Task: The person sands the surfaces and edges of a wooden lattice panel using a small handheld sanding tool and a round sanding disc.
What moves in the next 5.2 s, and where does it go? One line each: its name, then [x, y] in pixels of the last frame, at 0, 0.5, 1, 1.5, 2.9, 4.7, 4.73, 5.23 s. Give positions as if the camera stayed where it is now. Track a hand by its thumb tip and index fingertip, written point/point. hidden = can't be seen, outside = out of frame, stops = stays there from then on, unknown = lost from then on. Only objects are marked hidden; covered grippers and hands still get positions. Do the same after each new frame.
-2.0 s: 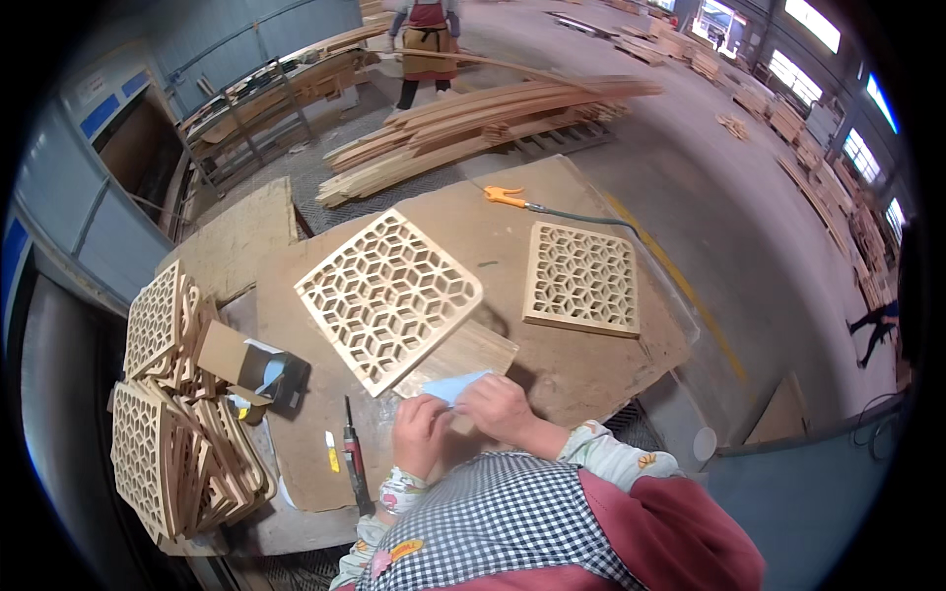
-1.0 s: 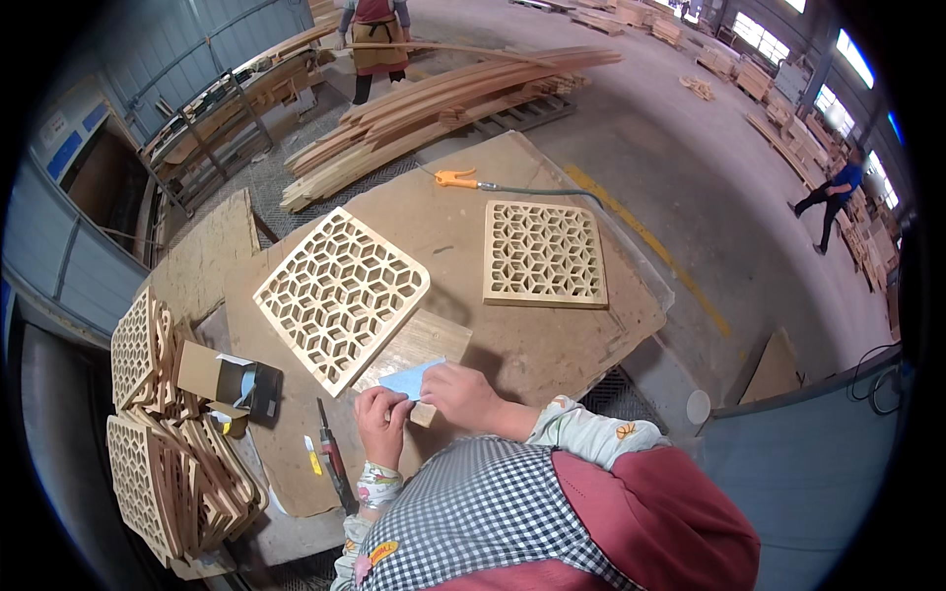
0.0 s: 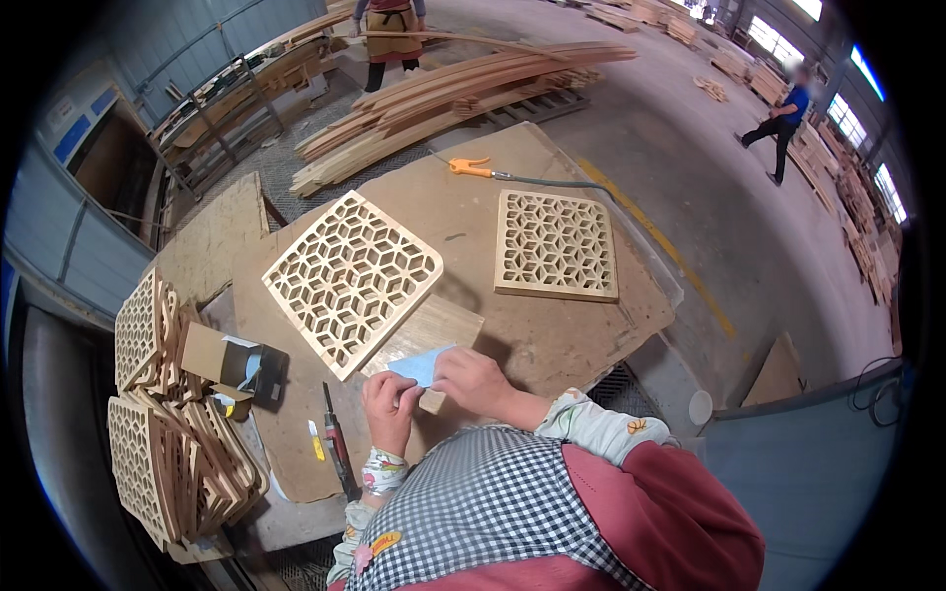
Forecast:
right hand: [438, 386]/[443, 377] [439, 385]/[446, 378] [440, 385]/[443, 378] [438, 386]/[443, 377] [442, 374]/[449, 370] [451, 364]/[442, 363] [451, 364]/[443, 362] [449, 381]/[440, 375]

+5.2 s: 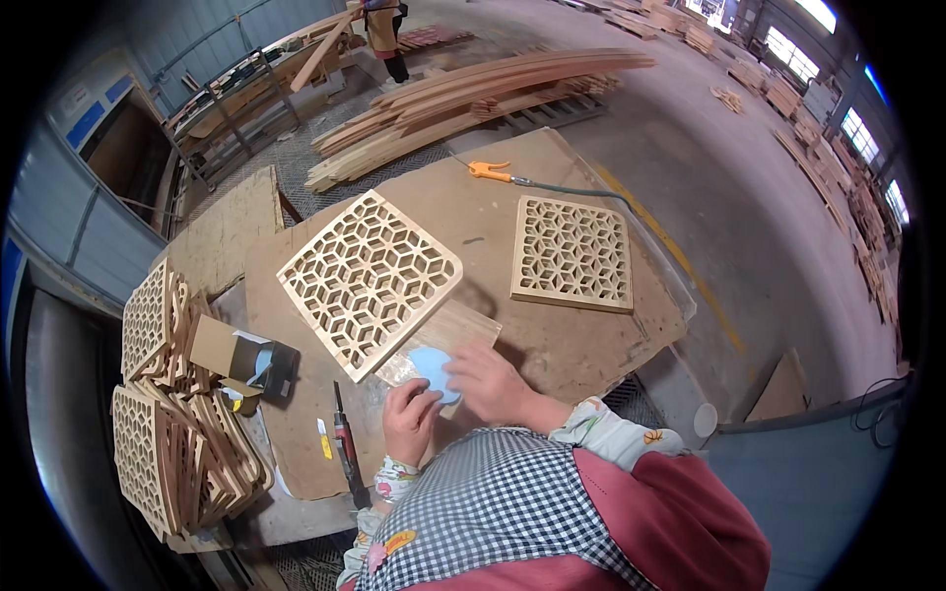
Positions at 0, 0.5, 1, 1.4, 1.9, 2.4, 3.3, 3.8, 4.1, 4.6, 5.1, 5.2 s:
left hand: [438, 405]/[437, 395] [441, 411]/[438, 401] [446, 412]/[442, 403] [444, 405]/[439, 402] [445, 402]/[438, 401] [445, 402]/[437, 400] [446, 401]/[438, 399] [445, 400]/[436, 398] [446, 400]/[435, 397] [446, 401]/[412, 389] [440, 398]/[438, 398] [439, 398]/[437, 400]
right hand: [465, 387]/[456, 381] [458, 403]/[454, 390] [457, 403]/[459, 395] [456, 402]/[462, 397] [455, 399]/[457, 392] [456, 400]/[447, 374] [455, 398]/[447, 374] [456, 398]/[446, 373] [456, 398]/[447, 374] [454, 399]/[446, 374] [451, 398]/[450, 337] [450, 398]/[450, 334]

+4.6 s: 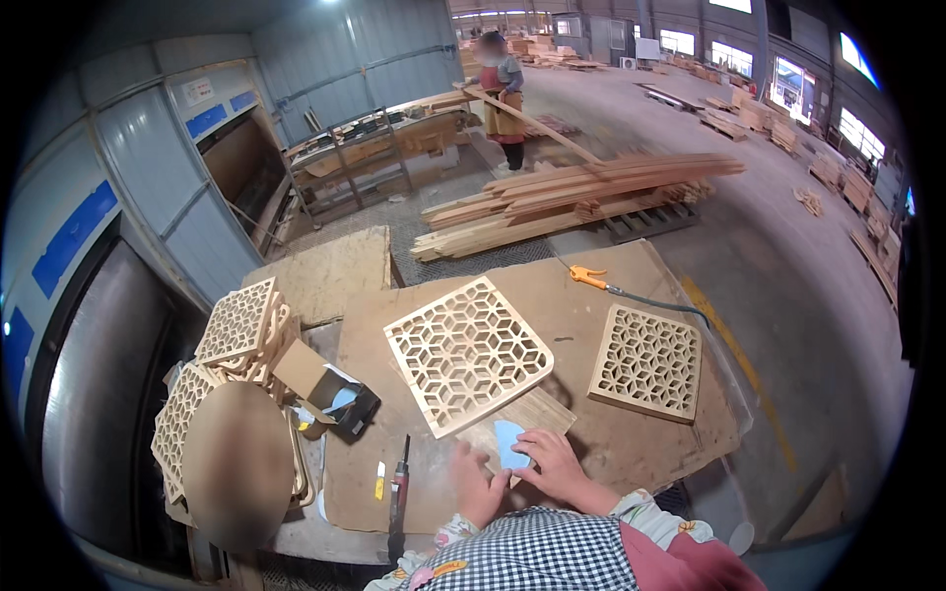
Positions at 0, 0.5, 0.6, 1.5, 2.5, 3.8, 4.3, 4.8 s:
left hand: [510, 473]/[483, 457] [505, 470]/[501, 470] [503, 470]/[500, 472] [503, 470]/[499, 458] [503, 472]/[499, 456] [504, 471]/[498, 459] stops
right hand: [519, 472]/[518, 450] [515, 472]/[529, 419] stops

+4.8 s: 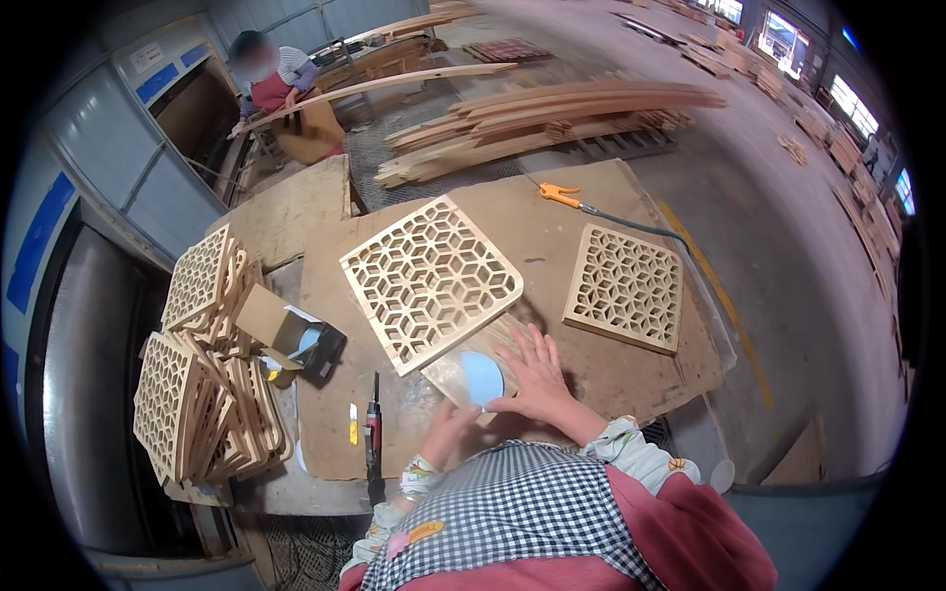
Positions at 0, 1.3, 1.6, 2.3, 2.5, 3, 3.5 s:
left hand: [476, 406]/[474, 399] [482, 407]/[475, 391] [478, 405]/[473, 390] [467, 404]/[448, 379] [496, 378]/[489, 357] [500, 378]/[497, 361] [498, 378]/[496, 360]
right hand: [490, 407]/[499, 347] [495, 409]/[503, 347] [494, 407]/[501, 343] [492, 407]/[509, 340] [498, 400]/[509, 342] [614, 301]/[630, 268] [614, 263]/[623, 267]

